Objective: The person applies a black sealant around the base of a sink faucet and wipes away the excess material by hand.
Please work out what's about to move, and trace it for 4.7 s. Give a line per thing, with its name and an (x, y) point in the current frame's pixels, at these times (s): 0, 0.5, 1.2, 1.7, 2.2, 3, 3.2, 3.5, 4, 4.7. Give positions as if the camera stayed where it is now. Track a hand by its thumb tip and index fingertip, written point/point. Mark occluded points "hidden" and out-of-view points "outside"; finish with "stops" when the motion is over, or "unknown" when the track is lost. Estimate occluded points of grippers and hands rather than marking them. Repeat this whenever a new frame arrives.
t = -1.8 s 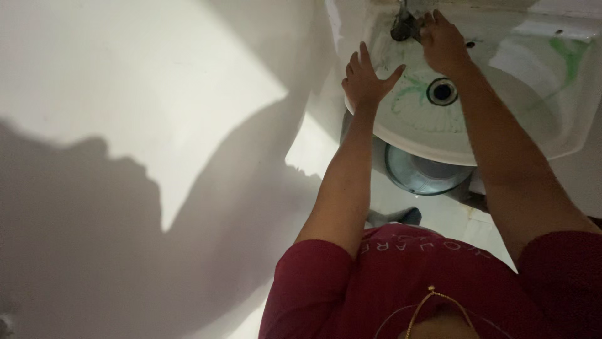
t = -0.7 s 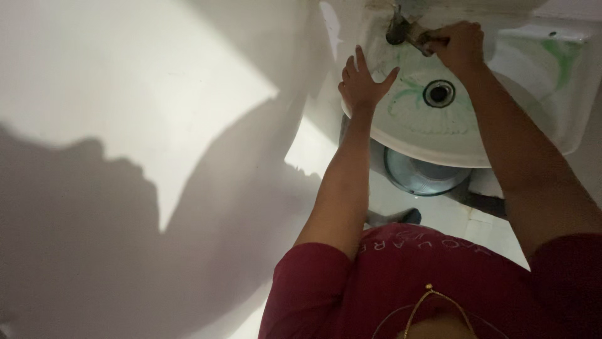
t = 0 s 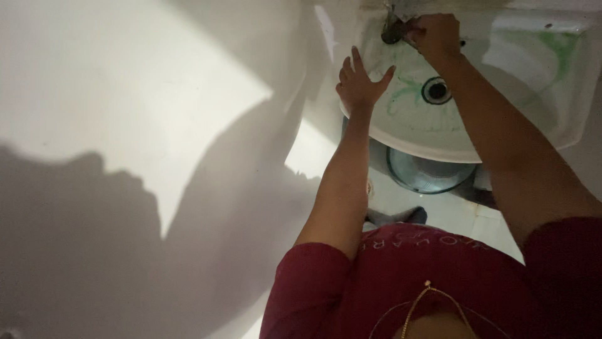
dark scrubbing wad: (406, 29) (409, 32) (403, 26) (403, 32) (410, 38) (406, 31) (405, 43) (360, 43) (385, 37) (382, 37)
left hand: (394, 71)/(353, 47) (393, 69)/(353, 46) (396, 77)/(368, 45) (399, 81)/(378, 54) (398, 79)/(378, 53) (389, 68)/(378, 54) (391, 51)/(381, 38) (365, 44)/(352, 39) (384, 46)/(373, 26) (379, 43)/(374, 32)
right hand: (412, 33)/(415, 28) (416, 40)/(418, 35) (406, 30)/(407, 26) (413, 38)/(410, 32) (417, 40)/(416, 34) (403, 34)/(405, 23) (398, 41)/(403, 33) (411, 28)/(413, 13) (399, 29)/(407, 42) (397, 21)/(398, 28)

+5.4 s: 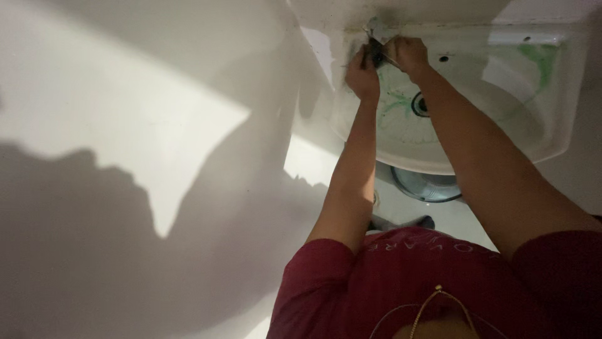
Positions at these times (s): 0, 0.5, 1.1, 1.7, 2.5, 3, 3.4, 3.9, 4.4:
dark scrubbing wad: (373, 55) (375, 60) (387, 62) (376, 55) stops
left hand: (367, 55)/(363, 44) (371, 61)/(365, 58) (386, 68)/(382, 62) (374, 55)/(372, 57) (379, 58)/(377, 61) (381, 55)/(374, 49) (382, 55)/(375, 49) (383, 56)/(377, 50) (379, 57)/(375, 56)
right hand: (399, 40)/(395, 56) (402, 40)/(396, 48) (414, 41)/(405, 37) (410, 39)/(407, 36) (425, 35)/(429, 38) (414, 63)/(413, 74) (404, 68)/(404, 72) (424, 17)/(420, 24) (405, 29)/(408, 41)

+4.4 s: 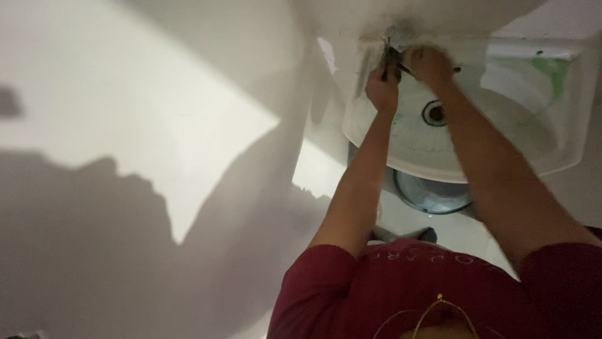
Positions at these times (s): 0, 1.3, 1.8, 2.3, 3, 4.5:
dark scrubbing wad: (390, 64) (396, 78) (389, 69) (392, 70) (397, 73) (390, 69)
left hand: (391, 67)/(387, 66) (397, 74)/(396, 71) (389, 65)/(388, 77) (386, 62)/(381, 62) (389, 65)/(392, 83) (382, 62)/(381, 62)
right hand: (419, 41)/(421, 53) (416, 47)/(416, 59) (415, 48)/(417, 59) (423, 51)/(418, 59) (421, 53)/(419, 64) (418, 51)/(417, 61)

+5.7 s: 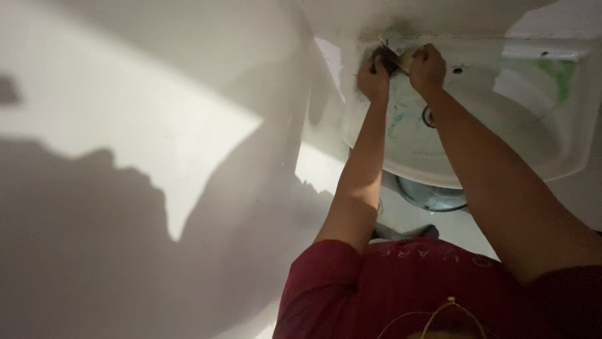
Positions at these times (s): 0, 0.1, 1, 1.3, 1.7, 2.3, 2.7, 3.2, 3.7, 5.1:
dark scrubbing wad: (383, 61) (384, 61) (445, 91) (430, 91) (408, 92) (379, 93) (387, 70) stops
left hand: (380, 56)/(376, 56) (381, 58)/(376, 60) (459, 97)/(452, 102) (442, 104)/(438, 112) (470, 119)/(463, 122) (383, 100)/(372, 85) (383, 78)/(379, 64) (394, 71)/(382, 65) (389, 72)/(380, 59) (404, 70)/(383, 65)

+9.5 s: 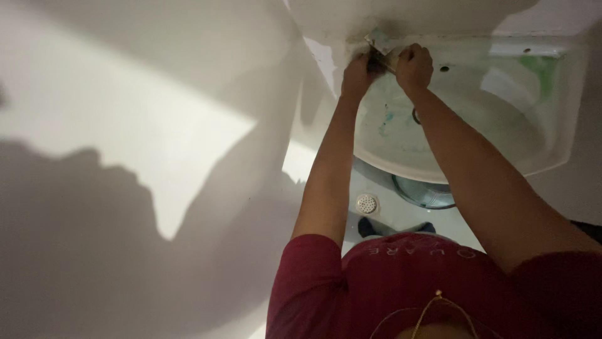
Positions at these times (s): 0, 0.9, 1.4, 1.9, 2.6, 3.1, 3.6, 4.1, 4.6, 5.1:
left hand: (380, 69)/(371, 57) (369, 68)/(364, 61) (379, 76)/(362, 56) (372, 75)/(351, 57) (362, 74)/(358, 65) (365, 76)/(362, 60) (362, 72)/(361, 63) (368, 73)/(363, 59) (369, 75)/(367, 59) (384, 69)/(369, 48)

